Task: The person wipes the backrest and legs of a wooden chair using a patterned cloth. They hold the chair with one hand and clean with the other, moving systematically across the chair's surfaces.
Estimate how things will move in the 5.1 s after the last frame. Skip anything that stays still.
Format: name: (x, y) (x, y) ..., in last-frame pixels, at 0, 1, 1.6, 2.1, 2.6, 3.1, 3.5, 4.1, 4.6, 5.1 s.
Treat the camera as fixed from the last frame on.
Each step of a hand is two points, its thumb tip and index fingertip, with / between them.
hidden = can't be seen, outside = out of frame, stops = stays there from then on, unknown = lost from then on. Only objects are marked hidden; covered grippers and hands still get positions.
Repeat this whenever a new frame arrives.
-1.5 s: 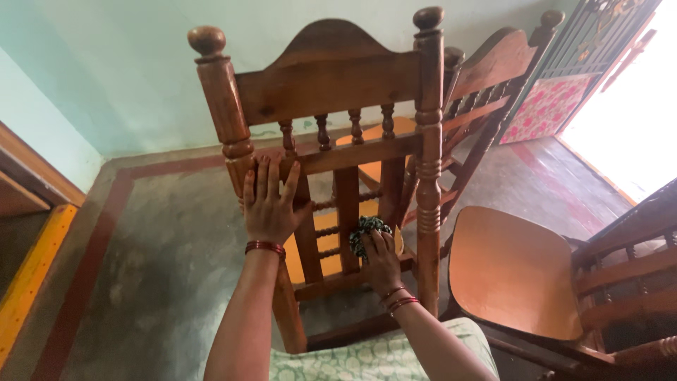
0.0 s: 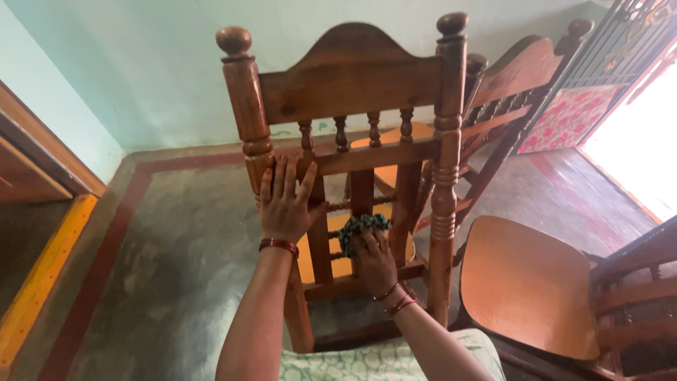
green patterned cloth: (363, 233) (341, 238) (369, 272) (360, 298) (411, 304) (443, 235) (440, 270) (440, 231) (437, 221) (455, 282)
right hand: (360, 255)/(355, 238) (338, 260)/(331, 239) (375, 289)/(363, 277) (368, 319)/(356, 299) (409, 326)/(400, 309) (437, 259)/(444, 229) (419, 288)/(442, 260) (428, 249)/(452, 222) (424, 237)/(454, 216) (450, 294)/(472, 273)

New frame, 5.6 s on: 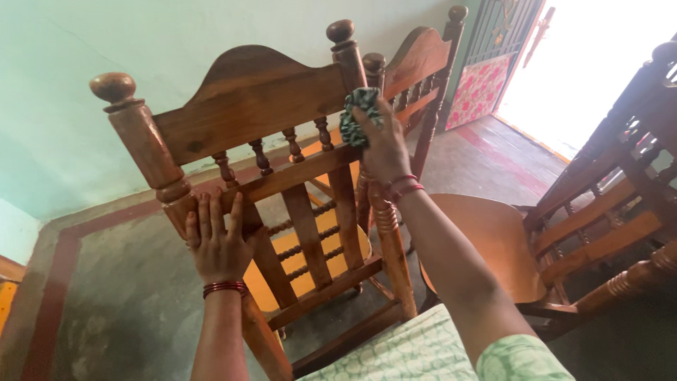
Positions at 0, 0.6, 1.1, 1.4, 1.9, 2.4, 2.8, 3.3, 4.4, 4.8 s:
green patterned cloth: (360, 116) (376, 192) (390, 240) (348, 185) (187, 132) (320, 83) (365, 137) (402, 245) (322, 147) (271, 163)
right hand: (366, 144)/(358, 109) (363, 215)/(368, 198) (384, 255)/(388, 237) (339, 213)/(345, 188) (204, 155)/(179, 140) (330, 108)/(314, 83) (376, 161)/(365, 136) (400, 252)/(404, 230) (332, 161)/(315, 149) (286, 178)/(270, 154)

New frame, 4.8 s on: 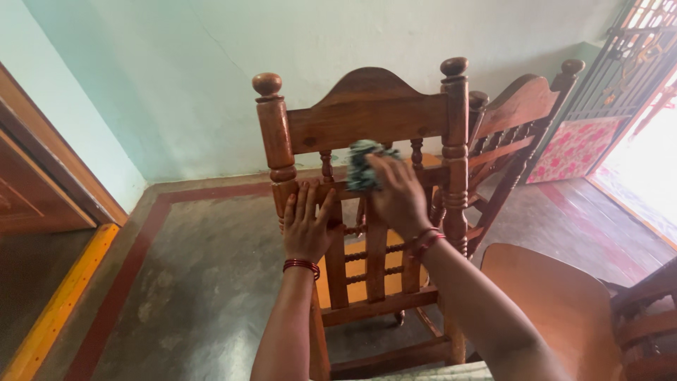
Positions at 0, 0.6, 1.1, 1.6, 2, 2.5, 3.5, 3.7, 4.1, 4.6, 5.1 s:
green patterned cloth: (367, 165) (317, 187) (427, 172) (383, 201) (389, 281) (391, 283) (397, 226) (393, 271) (397, 282) (414, 228) (394, 293)
left hand: (342, 226)/(333, 188) (332, 221)/(324, 201) (340, 220)/(337, 191) stops
right hand: (375, 182)/(369, 157) (326, 211)/(305, 191) (432, 193)/(418, 169) (377, 223)/(378, 202) (388, 306)/(376, 286) (398, 304)/(392, 279) (401, 246)/(398, 228) (403, 289)/(396, 270) (403, 298)/(398, 278) (413, 243)/(415, 226) (400, 308)/(394, 288)

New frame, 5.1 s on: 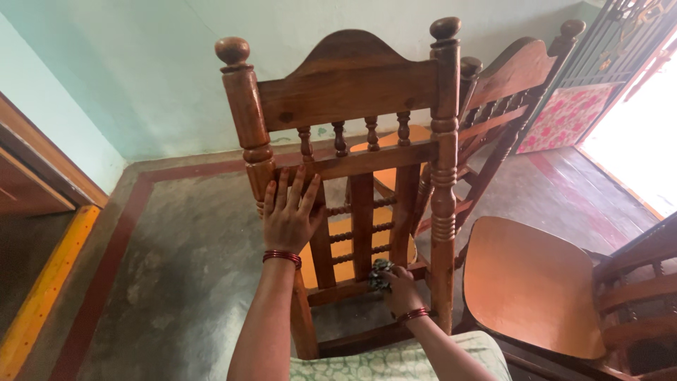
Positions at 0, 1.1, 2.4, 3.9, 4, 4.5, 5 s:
green patterned cloth: (381, 275) (358, 278) (375, 275) (438, 236) (451, 240) (455, 241) (439, 215)
right hand: (387, 290)/(381, 270) (356, 296)/(346, 278) (383, 288)/(373, 272) (434, 256)/(438, 250) (438, 259)/(446, 251) (445, 253)/(467, 234) (417, 230)/(447, 211)

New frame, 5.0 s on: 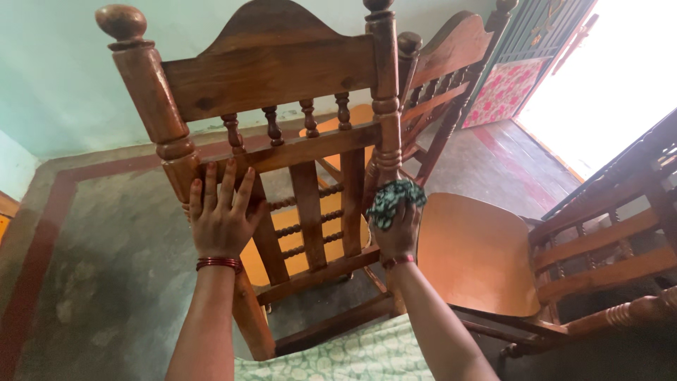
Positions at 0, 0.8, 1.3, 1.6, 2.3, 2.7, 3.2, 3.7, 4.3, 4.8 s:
green patterned cloth: (395, 201) (417, 266) (398, 175) (397, 179) (393, 239) (395, 287) (394, 210) (387, 192) (403, 289) (399, 169)
right hand: (374, 219)/(402, 197) (412, 260)/(427, 257) (373, 191)/(387, 151) (390, 200)/(376, 168) (380, 258)/(385, 229) (395, 310)/(387, 279) (397, 208)/(410, 186) (378, 205)/(400, 177) (394, 290)/(411, 283) (397, 177)/(415, 156)

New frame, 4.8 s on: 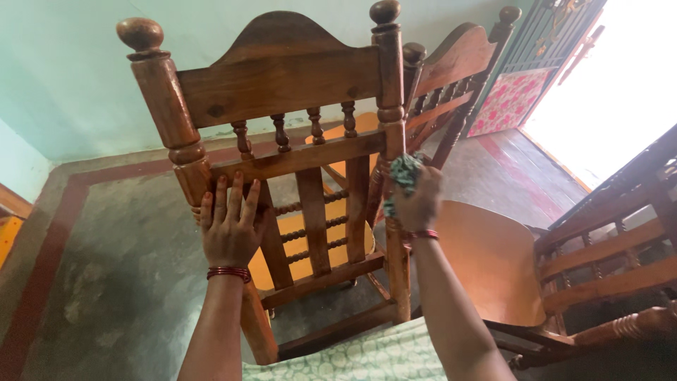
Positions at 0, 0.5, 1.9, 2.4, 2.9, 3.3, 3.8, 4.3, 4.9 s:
green patterned cloth: (404, 178) (397, 198) (405, 272) (325, 319) (339, 314) (351, 308) (357, 305) (390, 296) (405, 325)
right hand: (402, 185)/(420, 164) (378, 223)/(380, 206) (395, 285)/(414, 260) (321, 333)/(321, 323) (346, 326)/(342, 320) (352, 320)/(354, 314) (356, 320)/(356, 314) (393, 310)/(390, 289) (414, 332)/(416, 320)

